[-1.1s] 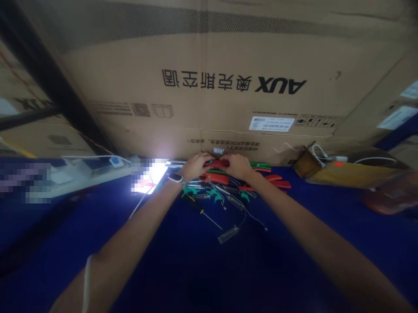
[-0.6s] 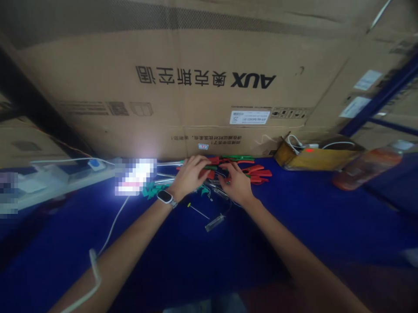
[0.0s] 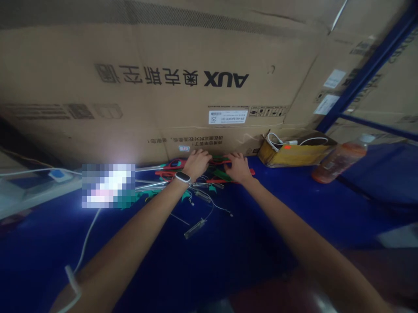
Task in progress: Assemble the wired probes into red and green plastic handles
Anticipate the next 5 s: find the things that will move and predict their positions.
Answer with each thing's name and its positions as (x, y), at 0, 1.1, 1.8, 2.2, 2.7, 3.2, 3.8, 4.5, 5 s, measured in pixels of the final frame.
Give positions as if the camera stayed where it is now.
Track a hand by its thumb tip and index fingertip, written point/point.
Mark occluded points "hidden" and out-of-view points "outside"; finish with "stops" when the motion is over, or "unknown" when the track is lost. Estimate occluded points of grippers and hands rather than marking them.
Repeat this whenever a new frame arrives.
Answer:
green plastic handle shell: (220, 163) (188, 189) (161, 203) (158, 202) (150, 218) (153, 207) (151, 207) (161, 216) (161, 213)
left hand: (207, 162)/(210, 163) (158, 190)/(168, 186) (158, 209)/(161, 196) (158, 206)/(162, 195) (163, 219)/(163, 212) (160, 214)/(162, 207) (161, 213)/(161, 212) (162, 224)/(165, 218) (162, 218)/(164, 208)
right hand: (226, 165)/(223, 158) (192, 196)/(190, 181) (167, 209)/(164, 193) (165, 204)/(164, 203) (162, 212)/(163, 214) (167, 208)/(167, 210) (171, 207)/(162, 195) (171, 218)/(167, 214) (170, 216)/(164, 208)

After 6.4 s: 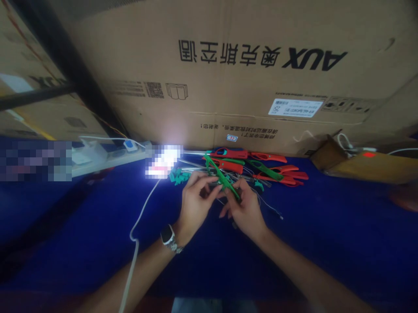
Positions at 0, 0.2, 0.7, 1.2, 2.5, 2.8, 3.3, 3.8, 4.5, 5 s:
green plastic handle shell: (222, 177) (223, 177) (225, 172) (239, 168) (231, 170) (230, 170) (233, 170) (238, 167) (235, 171) (234, 171)
left hand: (218, 186)/(219, 180) (219, 183)/(217, 180) (221, 179)/(219, 176) (236, 172)/(232, 173) (224, 173)/(223, 172) (225, 177)/(227, 176) (227, 176)/(230, 178) (222, 172)/(223, 172) (230, 176)/(232, 177) (229, 175)/(231, 174)
right hand: (223, 188)/(230, 192) (223, 187)/(230, 192) (225, 184)/(231, 188) (237, 178)/(243, 182) (233, 177)/(240, 182) (232, 179)/(239, 184) (232, 180)/(238, 184) (239, 173)/(247, 179) (234, 178)/(241, 182) (234, 179)/(240, 183)

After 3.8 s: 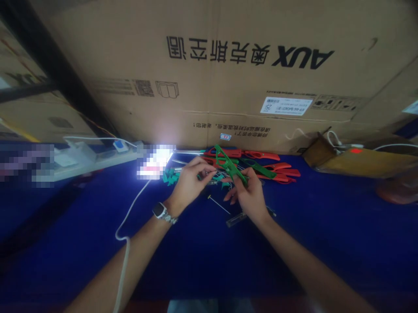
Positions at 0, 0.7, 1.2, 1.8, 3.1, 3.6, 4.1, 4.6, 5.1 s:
green plastic handle shell: (231, 166) (228, 170) (227, 170) (226, 171) (224, 168) (223, 168) (223, 167) (220, 169) (219, 169)
left hand: (215, 171)/(217, 171) (223, 175)/(225, 176) (222, 174)/(224, 173) (220, 175)/(222, 176) (219, 174)/(222, 174) (219, 173)/(222, 176) (217, 170)/(210, 162) (218, 175)/(217, 170) (204, 161)/(199, 163)
right hand: (232, 171)/(241, 177) (227, 177)/(234, 181) (226, 177)/(233, 182) (226, 179)/(233, 183) (226, 177)/(232, 181) (225, 176)/(231, 180) (226, 175)/(233, 179) (224, 178)/(230, 182) (222, 177)/(229, 183)

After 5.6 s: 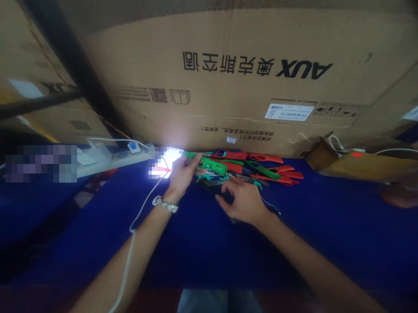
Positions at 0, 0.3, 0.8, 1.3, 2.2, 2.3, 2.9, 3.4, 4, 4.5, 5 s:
green plastic handle shell: (208, 163) (206, 163) (200, 153) (211, 164) (214, 167) (214, 167) (214, 168) (215, 165) (208, 159) (211, 161) (223, 172)
black and yellow screwdriver: (215, 192) (214, 190) (221, 173) (257, 168) (254, 170) (254, 170) (253, 170) (252, 171) (232, 184) (225, 192) (223, 196)
left hand: (204, 154)/(198, 161) (201, 153)/(198, 155) (192, 147)/(189, 151) (209, 157)/(205, 160) (214, 161)/(211, 163) (214, 162)/(211, 163) (215, 161)/(211, 164) (214, 164)/(215, 162) (205, 158)/(202, 153) (208, 157)/(200, 158) (214, 162)/(211, 164)
right hand: (219, 195)/(223, 191) (215, 195)/(219, 194) (220, 179)/(227, 181) (236, 166)/(242, 169) (235, 163)/(234, 169) (235, 163)/(234, 169) (236, 165)/(234, 168) (235, 168)/(234, 171) (218, 180)/(231, 196) (214, 192)/(219, 186) (226, 178)/(227, 170)

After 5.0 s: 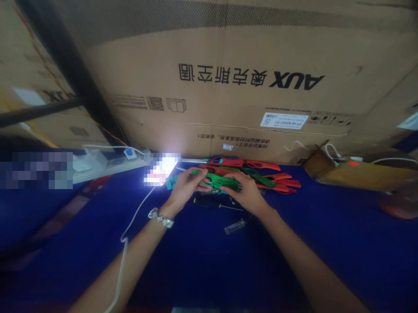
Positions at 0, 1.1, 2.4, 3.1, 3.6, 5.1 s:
green plastic handle shell: (217, 180) (220, 169) stops
left hand: (208, 170)/(206, 172) (200, 179)/(204, 176) (208, 181)/(209, 180) (207, 181)/(208, 179) (203, 166)/(208, 159) (209, 178)/(212, 176)
right hand: (221, 187)/(222, 178) (230, 185)/(230, 183) (235, 191)/(237, 188) (227, 172)/(224, 170) (222, 179)/(222, 168) (226, 184)/(226, 178)

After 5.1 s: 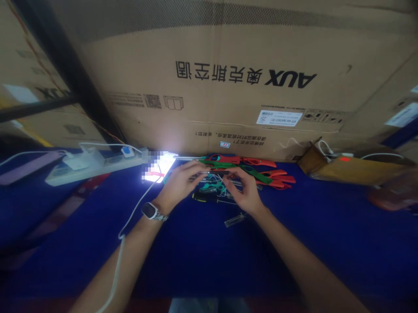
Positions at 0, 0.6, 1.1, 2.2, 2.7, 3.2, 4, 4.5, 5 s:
metal probe with thin wires: (213, 172) (212, 173) (212, 176) (210, 179) (208, 178) (203, 176) stops
left hand: (207, 174)/(210, 173) (204, 173)/(209, 172) (209, 178)/(216, 176) (213, 181)/(213, 179) (207, 174)/(211, 172) (199, 165)/(212, 171) (202, 167)/(210, 174) (200, 166)/(210, 175) (197, 164)/(209, 172)
right hand: (224, 179)/(223, 174) (221, 179)/(220, 178) (218, 181)/(215, 179) (215, 190)/(211, 177) (211, 190)/(211, 171) (212, 185)/(209, 185) (210, 185)/(208, 184) (218, 177)/(216, 174) (215, 184)/(211, 184)

